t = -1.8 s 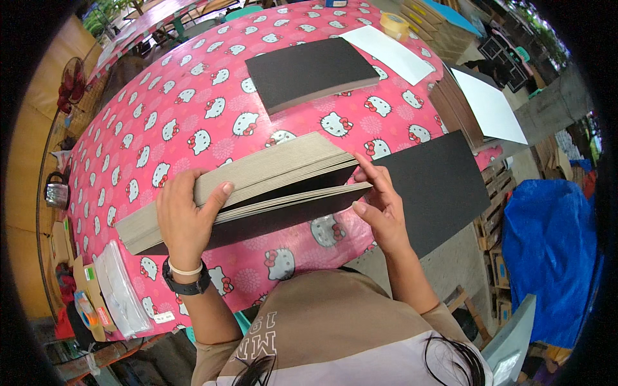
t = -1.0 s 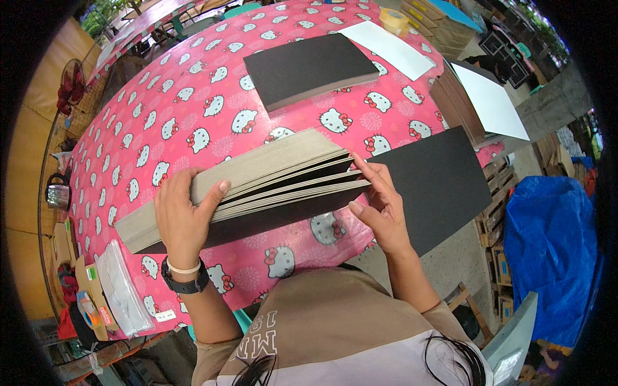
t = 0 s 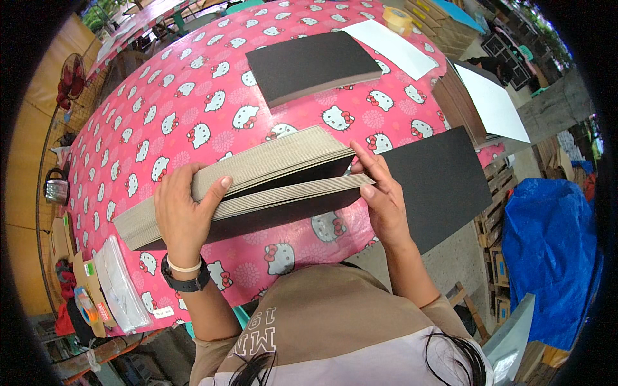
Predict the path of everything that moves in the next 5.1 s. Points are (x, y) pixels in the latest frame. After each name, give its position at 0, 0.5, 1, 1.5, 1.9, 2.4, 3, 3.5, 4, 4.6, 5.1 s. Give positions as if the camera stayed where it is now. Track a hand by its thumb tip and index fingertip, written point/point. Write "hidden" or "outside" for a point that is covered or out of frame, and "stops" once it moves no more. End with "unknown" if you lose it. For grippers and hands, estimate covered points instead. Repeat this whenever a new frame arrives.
left hand: (227, 181)/(199, 173) (228, 180)/(199, 172) (228, 180)/(199, 172) (227, 180)/(200, 172) (227, 180)/(199, 172) (227, 181)/(200, 171) (227, 180)/(202, 170) (226, 177)/(201, 169) (227, 176)/(200, 169) (219, 171)/(198, 168) (218, 171)/(200, 170)
right hand: (361, 190)/(357, 148) (356, 198)/(357, 153) (355, 199)/(357, 150) (353, 205)/(354, 150) (356, 209)/(354, 154) (356, 210)/(355, 155) (370, 183)/(355, 151) (365, 188)/(352, 154) (361, 190)/(352, 149) (365, 192)/(345, 149) (360, 190)/(342, 144)

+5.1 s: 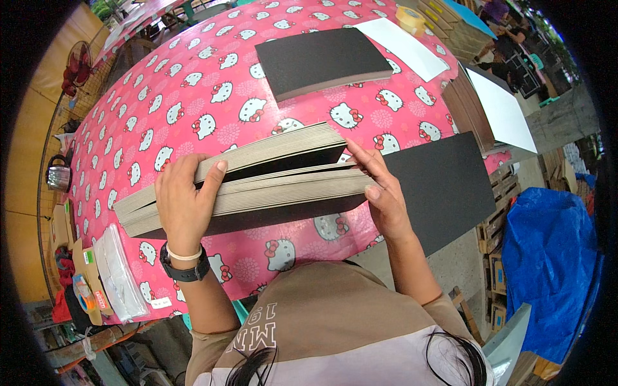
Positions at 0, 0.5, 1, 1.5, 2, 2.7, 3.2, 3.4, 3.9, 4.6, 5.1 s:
stack of black boards with grey edges: (259, 193) (260, 193) (264, 224) (270, 229) (261, 220) (246, 211) (258, 125) (284, 72) (312, 64) stops
stack of black boards with grey edges: hidden hidden (233, 152) (439, 151) (434, 189) stops
left hand: (223, 164)/(204, 163) (233, 177)/(209, 158) (249, 245)/(237, 210) (243, 245)/(233, 224) (245, 240)/(230, 203) (179, 251)/(159, 229) (187, 147)/(179, 140) (223, 77)/(220, 81) (259, 61)/(250, 75) (248, 70)/(252, 75) (247, 70)/(254, 77)
right hand: (367, 192)/(352, 144) (383, 157)/(352, 135) (298, 131)/(297, 115) (515, 210)/(504, 199) (468, 229)/(499, 205) (328, 205)/(340, 178) (331, 102)/(338, 92) (344, 50)/(364, 46) (358, 46)/(368, 52) (375, 57)/(375, 61) (372, 56)/(375, 62)

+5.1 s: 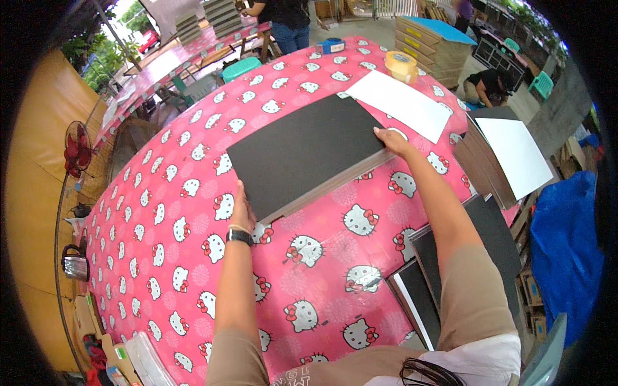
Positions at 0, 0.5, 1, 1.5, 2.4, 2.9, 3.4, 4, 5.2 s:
stack of black boards with grey edges: (309, 154) (298, 155) (299, 191) (297, 176) (299, 166) (301, 158) (299, 155) stops
stack of black boards with grey edges: (454, 259) (454, 259) (454, 259) (454, 259) (454, 259) (454, 259) (454, 259) (454, 259) (443, 272)
left hand: (237, 182)/(246, 183) (245, 179)/(248, 179) (228, 217)/(234, 218) (231, 213)/(238, 209) (234, 202)/(242, 200) (244, 195)/(250, 194) (245, 188)/(251, 188) (226, 229)/(228, 222) (407, 350)/(398, 343)
right hand: (368, 129)/(372, 132) (364, 122)/(367, 135) (360, 181)/(360, 190) (372, 142)/(365, 148) (385, 156)/(374, 136) (391, 157)/(373, 132) (383, 159)/(376, 129) (457, 168)/(454, 141) (498, 215)/(498, 206)

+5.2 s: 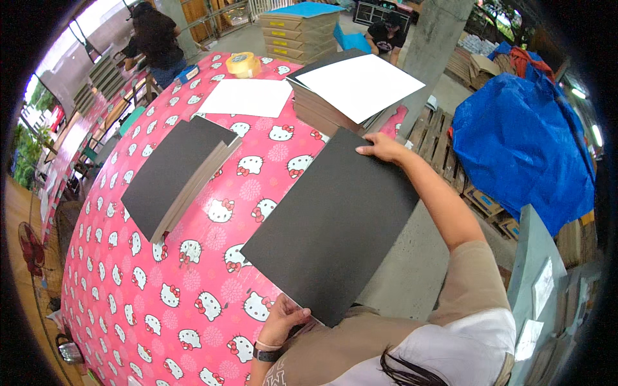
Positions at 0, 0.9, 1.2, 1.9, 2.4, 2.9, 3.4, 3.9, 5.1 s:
stack of black boards with grey edges: (330, 224) (319, 247) (301, 256) (178, 322) (173, 337) (176, 326) stops
left hand: (305, 306)/(295, 302) (253, 255)/(261, 255) (228, 292)/(225, 278) outside/(154, 374) outside/(136, 382) outside/(146, 382) (141, 339)/(121, 335) (145, 333)/(137, 332) (145, 332)/(138, 333)
right hand: (361, 149)/(365, 141) (395, 215)/(399, 222) (373, 245)/(377, 235) (209, 293)/(194, 256) (179, 276)/(168, 252) (206, 294)/(198, 266) (204, 289)/(193, 264) (217, 305)/(195, 269) (209, 309)/(189, 271)

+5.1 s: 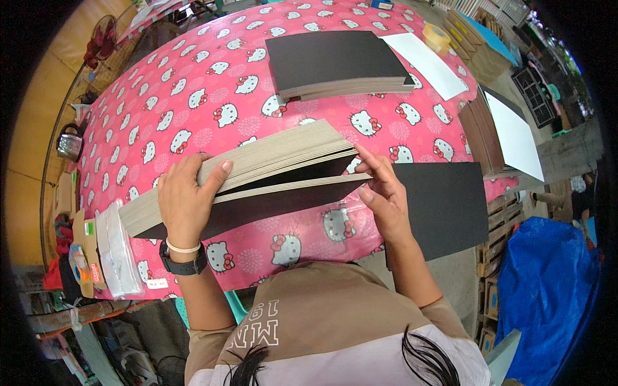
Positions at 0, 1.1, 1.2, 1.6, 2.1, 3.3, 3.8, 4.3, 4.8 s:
right hand: (359, 194)/(360, 146) (352, 195)/(356, 162) (353, 195)/(352, 159) (347, 191)/(346, 144) (349, 198)/(350, 154) (347, 186)/(346, 142) (345, 187)/(346, 144) (345, 193)/(343, 144) (350, 183)/(342, 140)

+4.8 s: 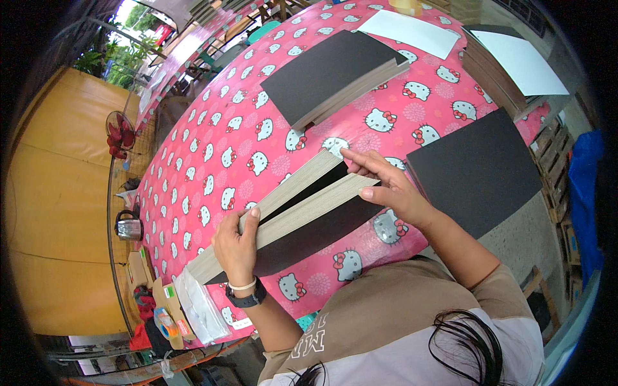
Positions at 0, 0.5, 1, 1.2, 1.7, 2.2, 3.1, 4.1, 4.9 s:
stack of black boards with grey edges: (287, 217) (288, 215) (288, 216) (286, 218) (302, 231) (304, 228) (291, 221) stops
thin stack of black boards: hidden hidden hidden hidden (275, 179) (461, 164) (466, 181) stops
left hand: (255, 211)/(246, 217) (254, 210)/(245, 219) (255, 209)/(245, 217) (257, 213)/(246, 216) (291, 254)/(266, 230) (270, 245)/(247, 224) (279, 236)/(253, 219) (287, 238)/(261, 224) (287, 240)/(261, 224)
right hand: (362, 194)/(346, 156) (363, 203)/(348, 163) (364, 196)/(347, 162) (359, 175)/(343, 160) (304, 137)/(301, 123) (546, 181)/(536, 175) (460, 238)/(457, 239) (453, 219)/(450, 223) unknown

